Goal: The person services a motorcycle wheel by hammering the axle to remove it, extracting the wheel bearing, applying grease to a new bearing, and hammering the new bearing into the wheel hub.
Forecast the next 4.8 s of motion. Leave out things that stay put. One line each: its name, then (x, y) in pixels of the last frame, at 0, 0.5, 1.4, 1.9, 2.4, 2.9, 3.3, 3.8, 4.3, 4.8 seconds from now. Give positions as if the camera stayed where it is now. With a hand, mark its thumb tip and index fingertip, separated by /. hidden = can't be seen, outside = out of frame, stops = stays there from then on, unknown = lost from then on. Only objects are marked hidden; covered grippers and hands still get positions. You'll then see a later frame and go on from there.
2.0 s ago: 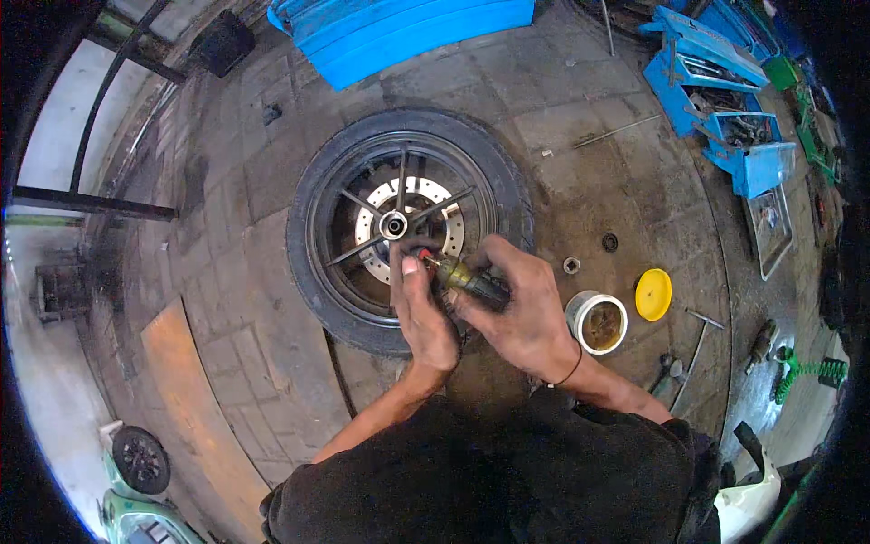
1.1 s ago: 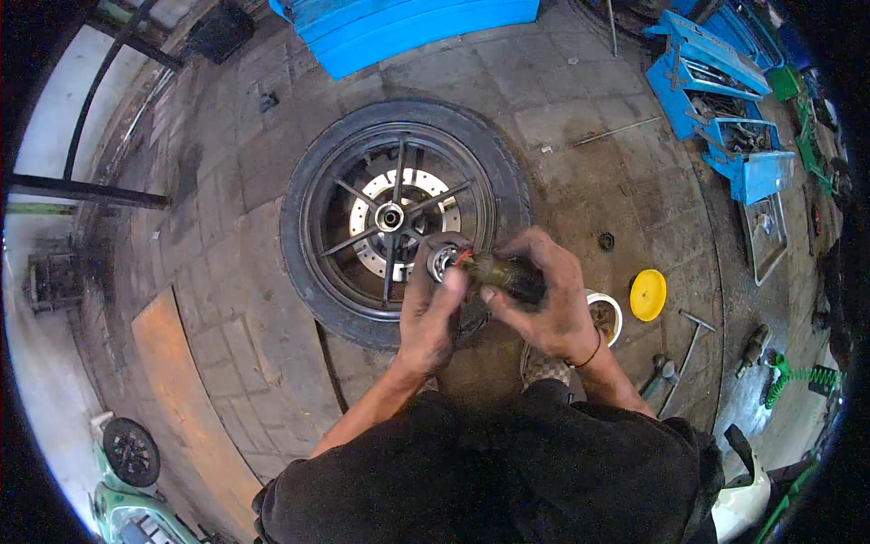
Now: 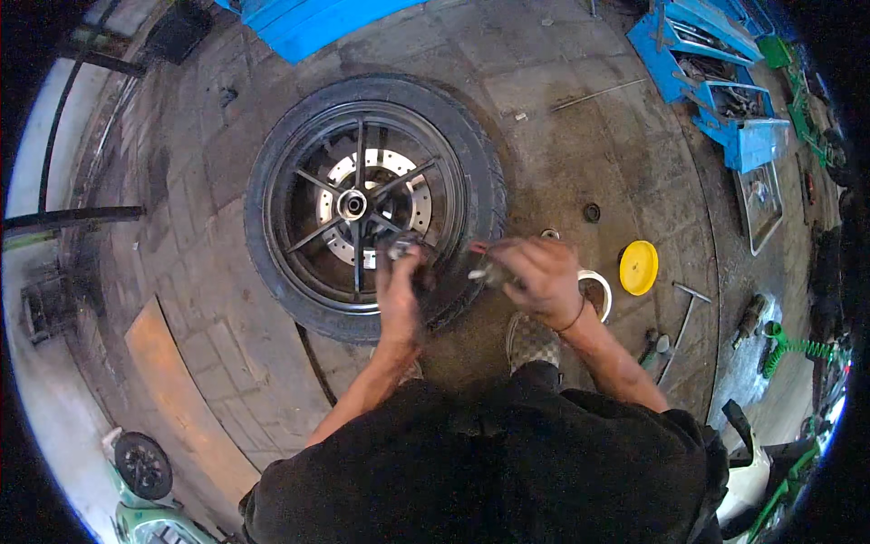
steel ball bearing: (404, 252) (460, 261) (477, 287) (456, 269) (454, 270) (454, 265) (461, 262) (504, 270) (527, 289) (525, 289)
stubby yellow and black screwdriver: (500, 273) (533, 264) (686, 331) (679, 296) (689, 301) stops
left hand: (415, 253)/(416, 246) (497, 283)/(473, 245) (481, 283)/(487, 278) (440, 259)/(470, 247) (438, 253)/(462, 253) (440, 253)/(460, 248) (450, 253)/(464, 239) (500, 281)/(494, 250) (530, 333)/(515, 259) (534, 332)/(507, 264)
right hand: (502, 270)/(500, 242) (521, 314)/(545, 257) (670, 341)/(690, 314) (665, 301)/(684, 277) (566, 342)/(574, 297) (569, 341)/(576, 307) (592, 340)/(609, 306) (670, 352)/(655, 295) (607, 351)/(576, 260) (582, 345)/(565, 262)

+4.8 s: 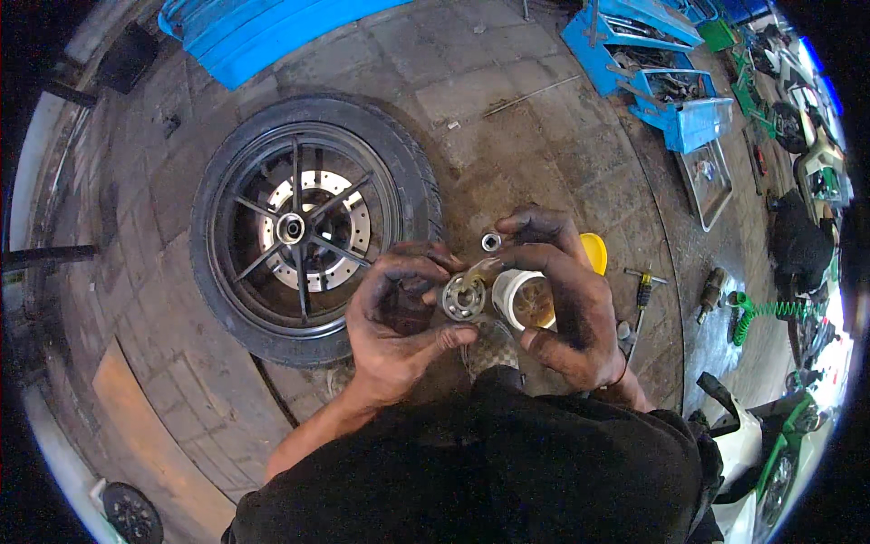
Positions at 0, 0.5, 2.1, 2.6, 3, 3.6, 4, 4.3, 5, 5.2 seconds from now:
steel ball bearing: (464, 296) (445, 285) (444, 276) (430, 263) (408, 260) (420, 262) (427, 275) (418, 268) (405, 250) (396, 249)
left hand: (479, 339)/(441, 273) (486, 318)/(424, 271) (439, 305)/(401, 230) (426, 286)/(403, 225) (449, 289)/(366, 225) (424, 279)/(377, 213) (375, 252)/(417, 245) (372, 253)/(416, 251) (382, 247)/(392, 240) (373, 248)/(380, 243)
right hand: (531, 346)/(500, 265) (522, 353)/(481, 266) (510, 316)/(462, 241) (486, 336)/(447, 254) (461, 371)/(435, 257) (492, 307)/(428, 232) (488, 296)/(424, 255) (499, 295)/(437, 257) (481, 286)/(432, 254) (497, 282)/(443, 253)

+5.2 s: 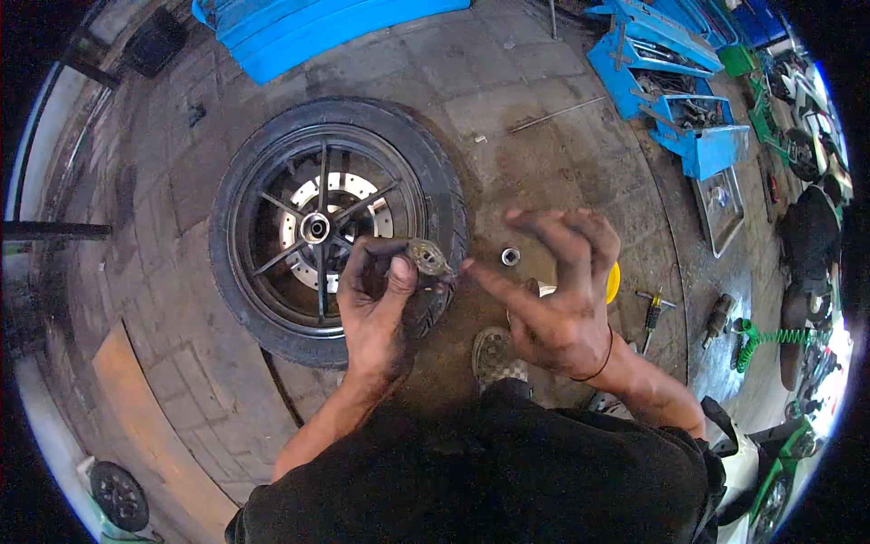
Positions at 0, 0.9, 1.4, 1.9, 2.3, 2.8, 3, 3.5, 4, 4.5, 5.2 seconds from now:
steel ball bearing: (427, 257) (435, 274) (349, 273) (225, 316) (235, 306) (360, 286) (388, 283) (339, 274) (378, 277) (412, 278) (420, 292)
left hand: (405, 254)/(410, 250) (395, 254)/(427, 255) (310, 263)/(341, 257) (201, 324)/(222, 311) (209, 317)/(231, 300) (353, 303)/(343, 266) (374, 288)/(380, 264) (315, 281)/(334, 262) (363, 289)/(367, 258) (417, 297)/(406, 262) (412, 301)/(413, 275)
right hand: (520, 295)/(473, 264) (487, 308)/(427, 251) (468, 284)/(418, 243) (346, 267)/(327, 230) (363, 270)/(334, 236) (522, 281)/(525, 240) (570, 292)/(579, 258) (446, 304)/(411, 267) (441, 281)/(451, 230) (433, 268)/(469, 239) (435, 295)/(461, 250)

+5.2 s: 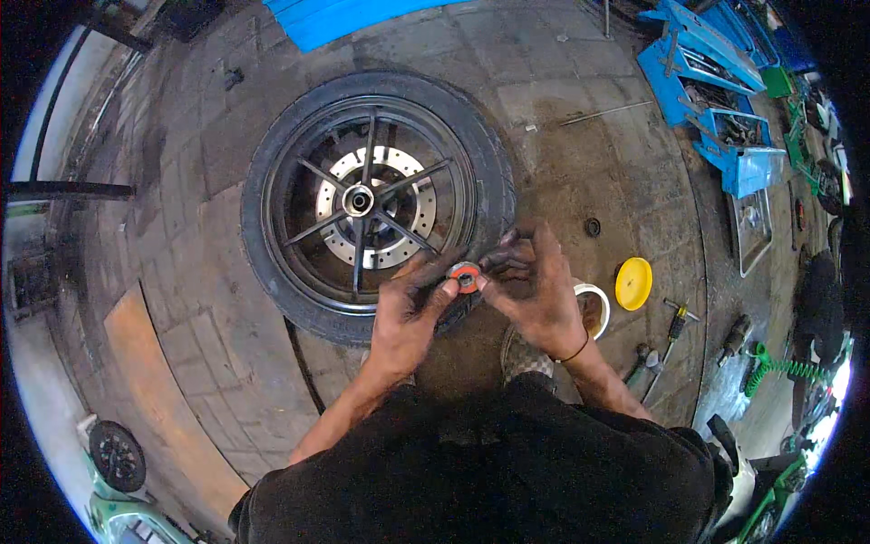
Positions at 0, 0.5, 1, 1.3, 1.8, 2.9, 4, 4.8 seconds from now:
steel ball bearing: (465, 276) (467, 281) (475, 264) (495, 287) (491, 282) (477, 259) (451, 248) (455, 253)
stubby yellow and black screwdriver: (677, 322) (677, 322) (677, 322) (677, 322) (683, 317) (519, 284) (493, 272) (493, 280)
orange bearing seal ring: hidden hidden hidden (495, 287) (491, 282) (482, 262) (457, 246) (456, 256)
left hand: (456, 285)/(458, 258) (458, 282)/(458, 270) (458, 268)/(457, 267) (480, 287)/(480, 269) (493, 285)/(486, 259) (470, 267)/(479, 236) (441, 244)/(454, 230) (437, 240)/(460, 239)
right hand: (480, 281)/(510, 237) (480, 288)/(512, 242) (492, 290)/(526, 249) (534, 309)/(562, 272) (678, 322)/(700, 318) (516, 302)/(572, 226) (482, 279)/(529, 237) (476, 297)/(512, 261)

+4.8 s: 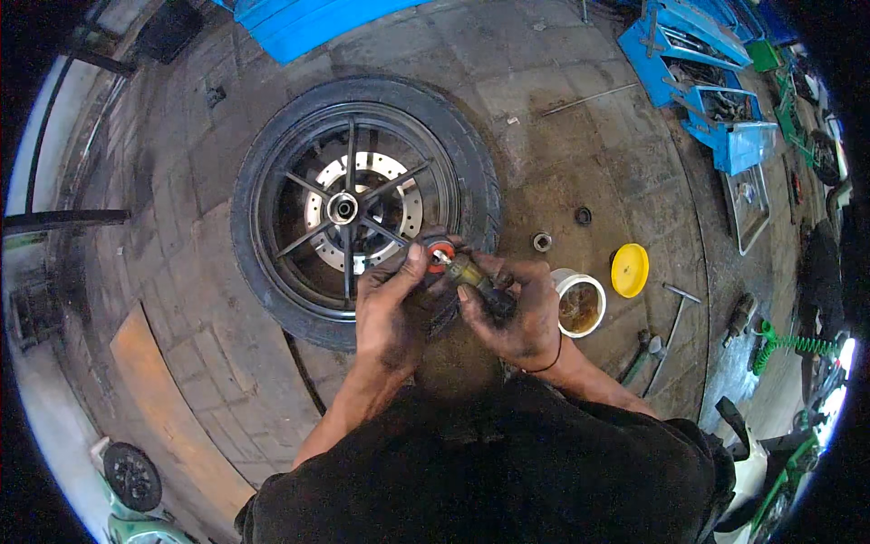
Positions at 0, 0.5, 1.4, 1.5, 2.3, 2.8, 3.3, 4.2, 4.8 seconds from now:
steel ball bearing: (438, 254) (431, 258) (467, 263) (454, 262) (456, 255) (453, 254) (472, 264) (479, 264) (500, 272)
stubby yellow and black screwdriver: (474, 280) (474, 278) (573, 248) (627, 254) (668, 307) (680, 300) stops
orange bearing seal ring: (439, 257) (437, 264) (513, 266) (584, 254) hidden hidden hidden hidden hidden
left hand: (418, 243)/(443, 240) (414, 250)/(436, 245) (451, 259)/(467, 255) (439, 258)/(458, 250) (426, 251)/(455, 238) (426, 255)/(455, 240) (457, 264)/(473, 252) (471, 268)/(473, 243) (492, 285)/(497, 244)
right hand: (465, 296)/(496, 258) (466, 298)/(490, 262) (525, 270)/(571, 225) (585, 262)/(623, 239) (652, 314)/(682, 295) (658, 302)/(682, 289) (561, 347)/(577, 301) (608, 334)/(619, 303) (547, 308)/(536, 252)

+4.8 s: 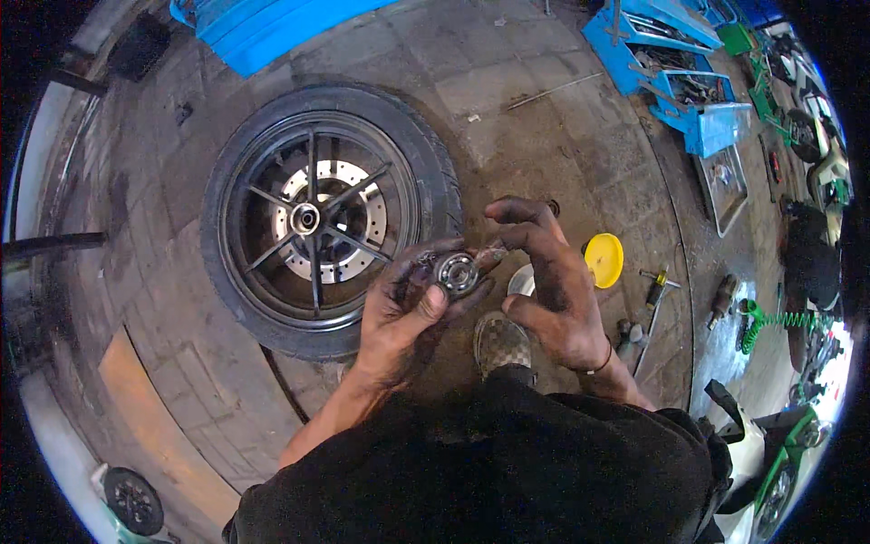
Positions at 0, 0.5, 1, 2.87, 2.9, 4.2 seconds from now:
steel ball bearing: (457, 273) (441, 256) (415, 246) stops
left hand: (447, 287)/(455, 244) (434, 277)/(430, 234) (412, 261)/(402, 229) (387, 261)/(401, 235) (389, 261)/(401, 235) (383, 257)/(401, 236)
right hand: (509, 306)/(493, 250) (492, 306)/(465, 236) (488, 295)/(437, 239) (495, 282)/(430, 256) (492, 286)/(427, 258) (513, 274)/(469, 247)

